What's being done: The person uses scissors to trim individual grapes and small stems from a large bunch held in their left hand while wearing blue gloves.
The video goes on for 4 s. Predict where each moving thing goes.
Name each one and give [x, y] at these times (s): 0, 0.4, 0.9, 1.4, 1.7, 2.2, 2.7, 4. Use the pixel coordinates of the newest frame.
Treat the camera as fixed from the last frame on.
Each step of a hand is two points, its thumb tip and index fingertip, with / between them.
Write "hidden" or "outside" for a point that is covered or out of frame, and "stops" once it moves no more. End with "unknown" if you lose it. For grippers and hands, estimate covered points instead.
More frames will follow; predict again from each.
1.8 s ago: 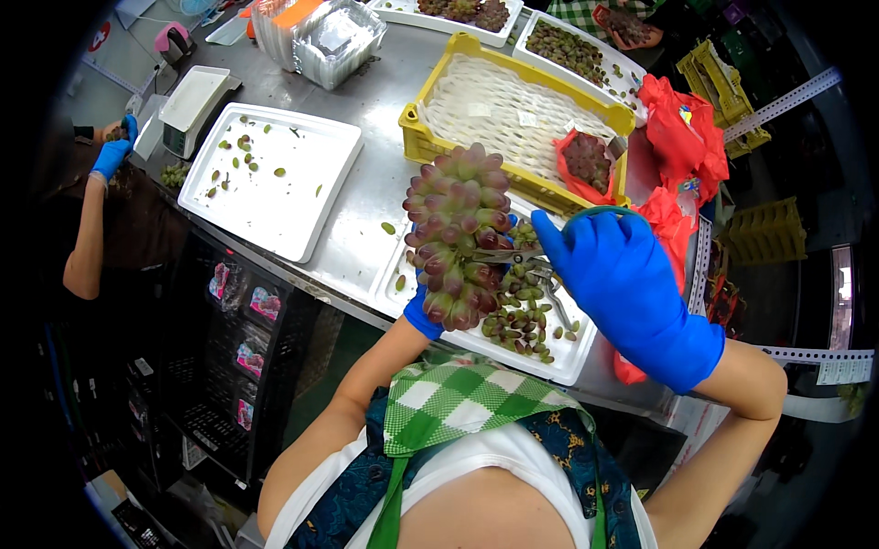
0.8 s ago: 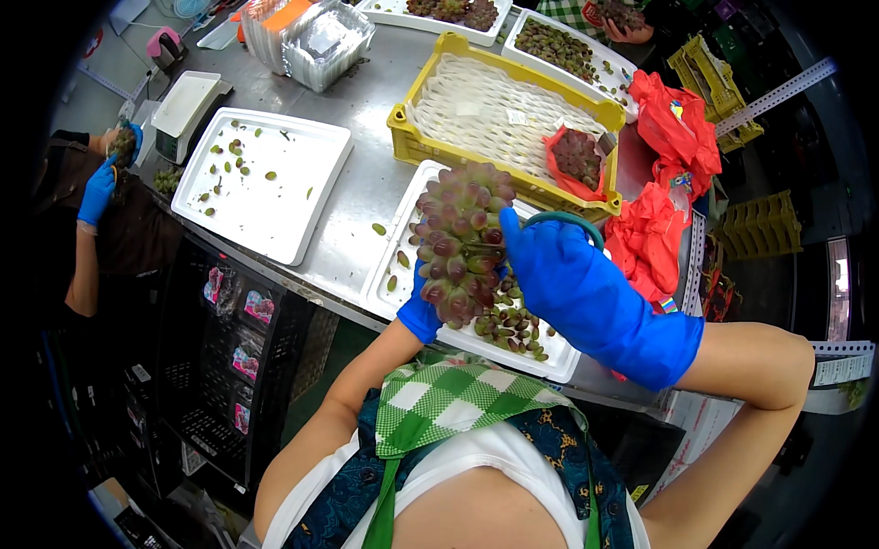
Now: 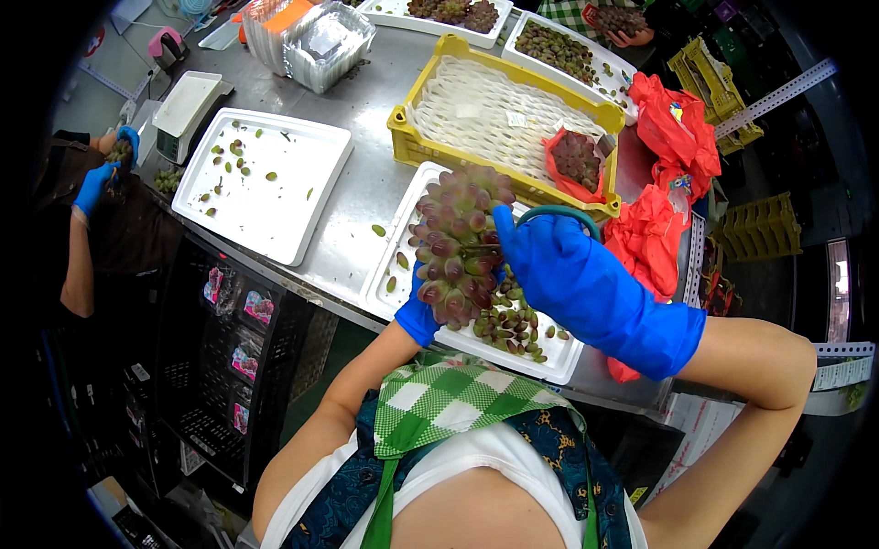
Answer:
large bunch of red-green grapes: [457, 244] [456, 243] [453, 242] [452, 241] [451, 241] [446, 241] [437, 238] [438, 213]
scissors with yellow and green handles: [505, 246] [510, 245] [515, 251] [509, 266] [512, 267] [509, 266] [530, 277] [539, 254]
left hand: [448, 256]/[478, 233] [444, 249]/[473, 226] [438, 248]/[469, 229] [435, 239]/[469, 223] [430, 243]/[467, 233] [425, 241]/[463, 241] [417, 212]/[458, 195] [440, 196]/[473, 180]
right hand: [545, 251]/[507, 209] [540, 258]/[513, 214] [545, 256]/[520, 214] [549, 265]/[547, 256] [548, 273]/[553, 269] [542, 276]/[540, 267] [554, 299]/[547, 265] [510, 265]/[524, 224]

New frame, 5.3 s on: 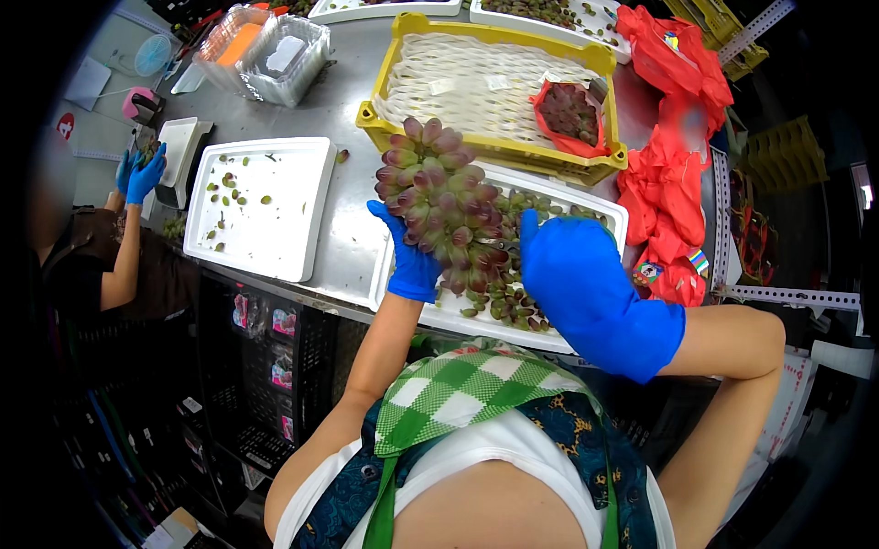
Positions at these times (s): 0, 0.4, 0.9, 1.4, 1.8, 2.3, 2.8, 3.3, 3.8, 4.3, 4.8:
large bunch of red-green grapes: [441, 203] [444, 206] hidden hidden hidden hidden hidden [432, 214] [428, 208] [459, 220] [464, 220]
scissors with yellow and green handles: [519, 250] [511, 249] [520, 264] [518, 261] [517, 262] [531, 280] [524, 274] [517, 266] [526, 258] [524, 247] [536, 258]
left hand: [387, 178]/[432, 142] [378, 194]/[433, 158] unknown
right hand: [553, 251]/[542, 227] [542, 259]/[538, 245] [554, 257]/[550, 247] [555, 258]/[554, 256] [554, 275]/[543, 253] [567, 280]/[540, 247] [558, 271]/[550, 259] [553, 272]/[546, 254] [576, 255]/[543, 220] [567, 243]/[533, 209] [573, 257]/[559, 236]

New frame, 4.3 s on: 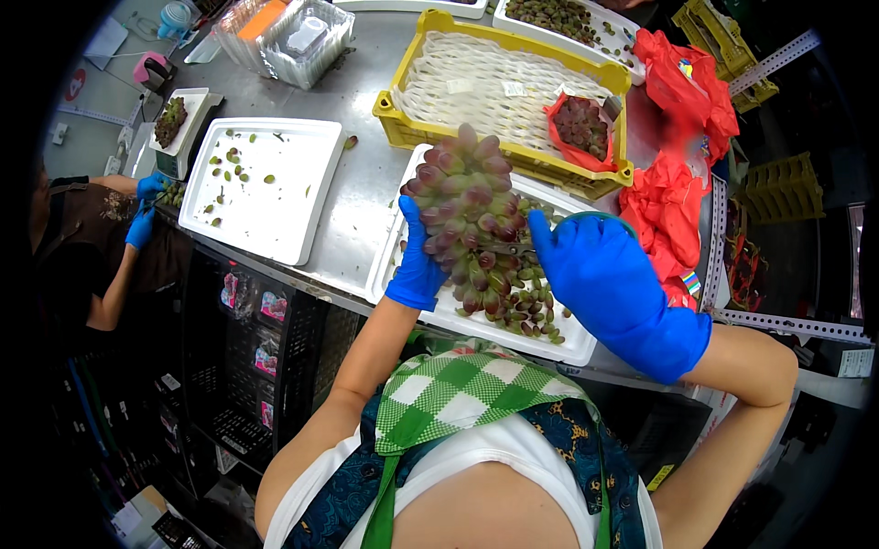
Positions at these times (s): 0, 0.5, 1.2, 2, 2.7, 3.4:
large bunch of red-green grapes: [468, 217] [472, 219] [406, 217] [422, 212] [467, 216] [412, 235]
scissors with yellow and green handles: [533, 248] [541, 261] [546, 282] [526, 291] [534, 225] [532, 238]
left hand: [403, 181]/[461, 153] [408, 191]/[466, 177] [394, 187]/[442, 167] [432, 202]/[462, 173] [415, 188]/[454, 167] [452, 206]/[439, 166]
right hand: [574, 249]/[545, 213] [578, 263]/[565, 242] [573, 307]/[548, 254] [554, 312]/[525, 264] [516, 227]/[511, 192] [492, 262]/[504, 205]

